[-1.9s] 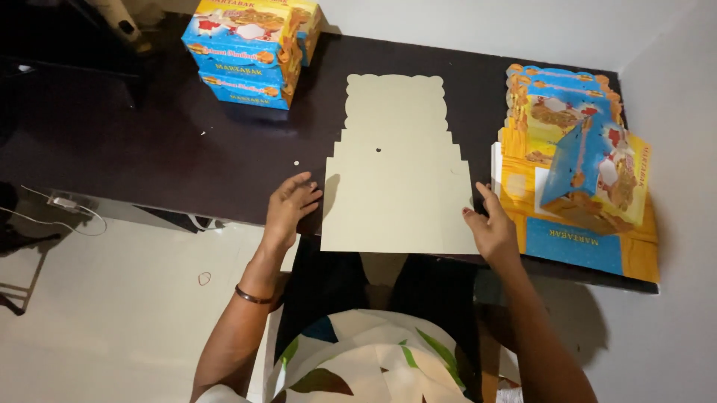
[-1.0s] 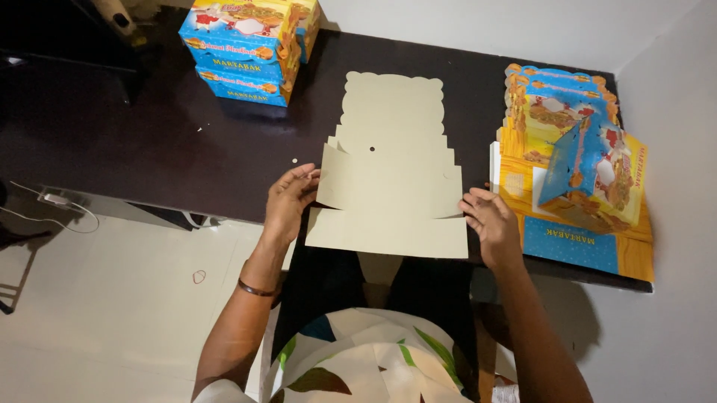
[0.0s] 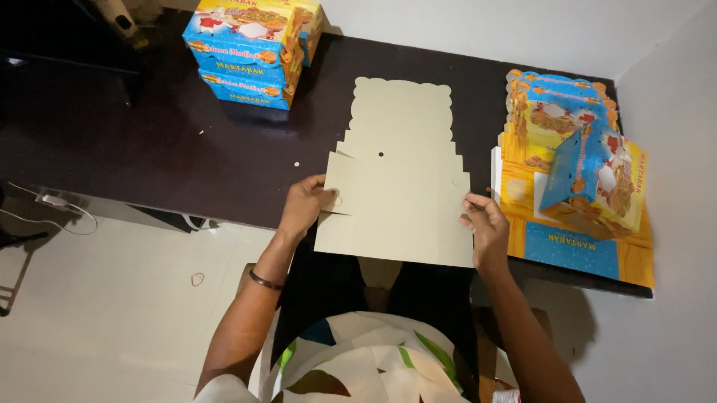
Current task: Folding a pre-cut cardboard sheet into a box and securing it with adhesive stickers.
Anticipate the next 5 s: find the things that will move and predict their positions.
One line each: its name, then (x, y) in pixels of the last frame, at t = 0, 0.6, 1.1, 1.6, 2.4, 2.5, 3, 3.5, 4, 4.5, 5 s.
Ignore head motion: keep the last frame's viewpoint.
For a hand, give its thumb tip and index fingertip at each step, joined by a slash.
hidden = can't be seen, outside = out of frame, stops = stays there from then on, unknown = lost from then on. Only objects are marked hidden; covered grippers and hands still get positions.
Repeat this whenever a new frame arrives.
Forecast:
pre-cut cardboard box sheet: (398, 175) (382, 174) stops
left hand: (335, 194)/(335, 178) (316, 189)/(316, 175) (317, 191)/(315, 176) (326, 194)/(322, 176) (364, 225)/(350, 175) (366, 228)/(353, 176) (371, 235)/(362, 184) (377, 237)/(366, 190) (402, 225)/(394, 185) (407, 219)/(407, 187) (404, 215)/(406, 185)
right hand: (469, 208)/(467, 197) (464, 208)/(462, 197) (467, 212)/(464, 200) (475, 211)/(468, 199) (440, 214)/(443, 191) (430, 219)/(439, 190) (396, 239)/(412, 197) (388, 245)/(404, 204) (388, 246)/(404, 202) (397, 236)/(406, 197) (397, 226)/(405, 187)

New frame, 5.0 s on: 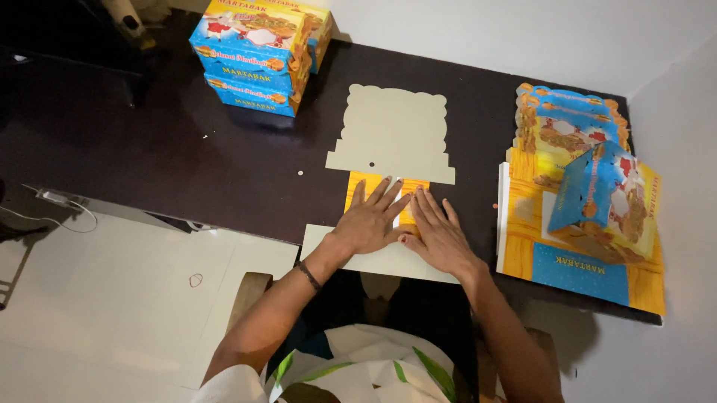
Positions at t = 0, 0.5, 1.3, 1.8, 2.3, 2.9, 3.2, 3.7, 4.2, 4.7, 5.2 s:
left hand: (409, 228)/(412, 198) (381, 195)/(391, 180) (378, 208)/(383, 174) (320, 202)/(322, 179) (299, 244)/(302, 272) (309, 251)/(313, 261) (318, 255)/(317, 258) (344, 257)/(339, 253) (357, 277)/(356, 242) (360, 274)/(362, 245) (367, 259)/(372, 240)
right hand: (401, 239)/(411, 199) (409, 225)/(411, 199) (422, 222)/(441, 182) (450, 223)/(454, 202) (469, 265)/(457, 247) (451, 268)/(456, 247) (454, 264)/(461, 248) (455, 260)/(460, 248) (452, 263)/(459, 248) (453, 264)/(460, 249) (467, 255)/(472, 245)

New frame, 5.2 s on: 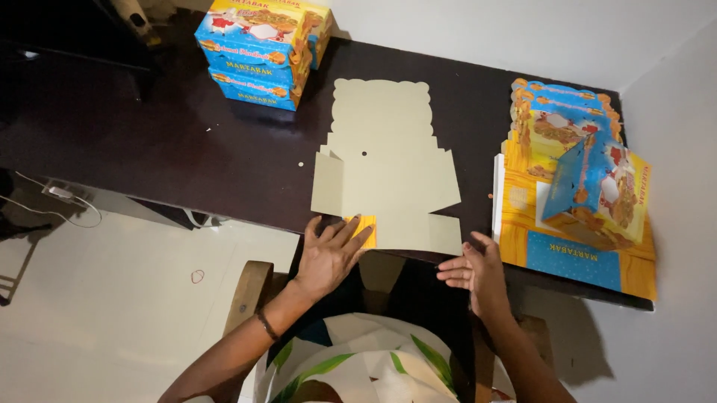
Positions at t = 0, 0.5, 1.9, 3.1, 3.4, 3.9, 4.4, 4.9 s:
left hand: (368, 247)/(373, 228) (367, 254)/(372, 234) (387, 273)/(381, 225) (391, 269)/(400, 227) (389, 271)/(400, 228) (363, 242)/(373, 214) (346, 225)/(347, 204) (291, 170)/(297, 164)
right hand: (467, 244)/(472, 236) (450, 247)/(458, 229) (391, 275)/(401, 233) (398, 270)/(404, 225) (398, 268)/(405, 224) (410, 254)/(430, 210) (443, 246)/(472, 207) (525, 193)/(524, 181)

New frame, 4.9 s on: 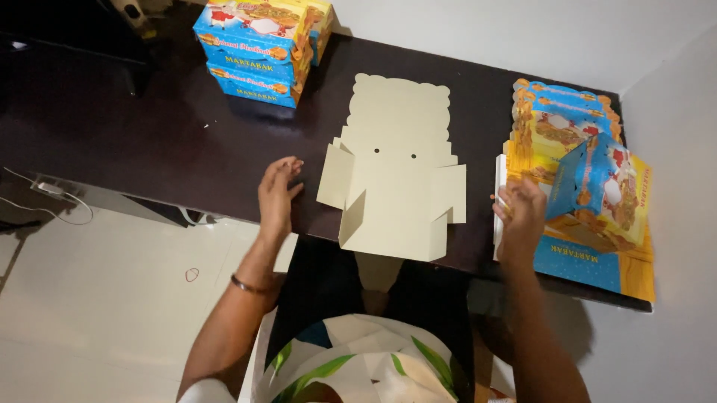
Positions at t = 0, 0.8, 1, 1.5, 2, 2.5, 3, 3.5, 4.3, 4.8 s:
left hand: (289, 166)/(295, 160) (337, 125)/(331, 131) (334, 125)/(331, 133) (360, 120)/(356, 124) (375, 133)/(371, 132) (390, 156)/(378, 151) (390, 159)/(380, 153) stops
right hand: (524, 192)/(523, 180) (474, 148)/(476, 148) (473, 148)/(477, 149) (460, 142)/(460, 135) (438, 149)/(438, 144) (432, 156)/(432, 150) (430, 156)/(432, 154) (428, 158)/(430, 155) (422, 168)/(426, 168) (422, 167)/(427, 164)

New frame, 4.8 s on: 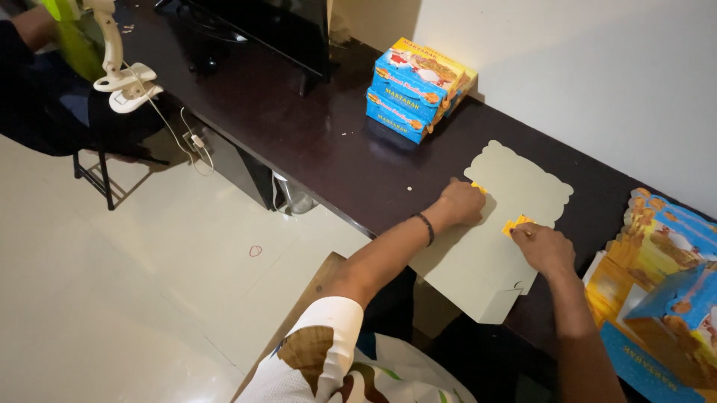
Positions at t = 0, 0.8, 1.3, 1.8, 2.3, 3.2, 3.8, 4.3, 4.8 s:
pre-cut cardboard box sheet: (493, 232) (492, 233) (490, 233) (490, 233) (484, 228) (478, 232) (466, 231) (466, 231) (468, 236)
left hand: (478, 216)/(473, 208) (478, 217)/(475, 210) (478, 220)/(472, 212) (478, 220)/(473, 211) (473, 212)/(473, 196) (469, 162)/(463, 158) (473, 157)/(467, 157) (468, 153)/(462, 149) (480, 154)/(466, 146)
right hand: (515, 230)/(518, 229) (519, 224)/(520, 227) (511, 228)/(515, 231) (513, 226)/(518, 230) (507, 233)/(518, 220) (570, 212)/(573, 205) (557, 200)/(558, 202) (540, 197)/(544, 198) (538, 201)/(537, 201)

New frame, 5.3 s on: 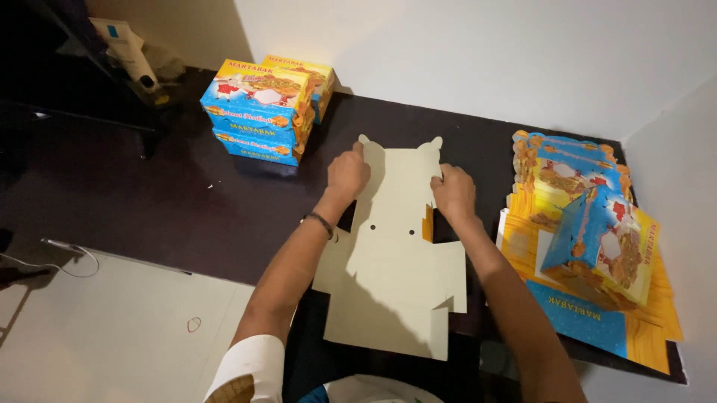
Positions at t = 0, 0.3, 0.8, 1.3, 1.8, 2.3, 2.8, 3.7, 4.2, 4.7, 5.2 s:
pre-cut cardboard box sheet: (392, 245) (392, 246) (392, 246) (394, 247) (395, 250) (391, 255) (389, 256) (390, 256) (389, 258) (387, 259) (381, 265)
left hand: (360, 165)/(358, 151) (362, 168)/(360, 158) (374, 172)/(364, 166) (384, 195)/(370, 168) (389, 209)/(371, 174) (392, 207)/(373, 178) (385, 200)/(370, 168) (360, 167)/(365, 144) (359, 164)/(364, 151) (357, 170)/(363, 157) (364, 182)/(378, 172)
right hand: (436, 180)/(441, 175) (437, 185)/(440, 180) (425, 186)/(431, 173) (410, 190)/(432, 172) (419, 200)/(425, 184) (423, 207)/(423, 191) (416, 209)/(426, 183) (429, 174)/(426, 154) (430, 179)/(431, 159) (430, 179)/(430, 170) (429, 192)/(420, 178)

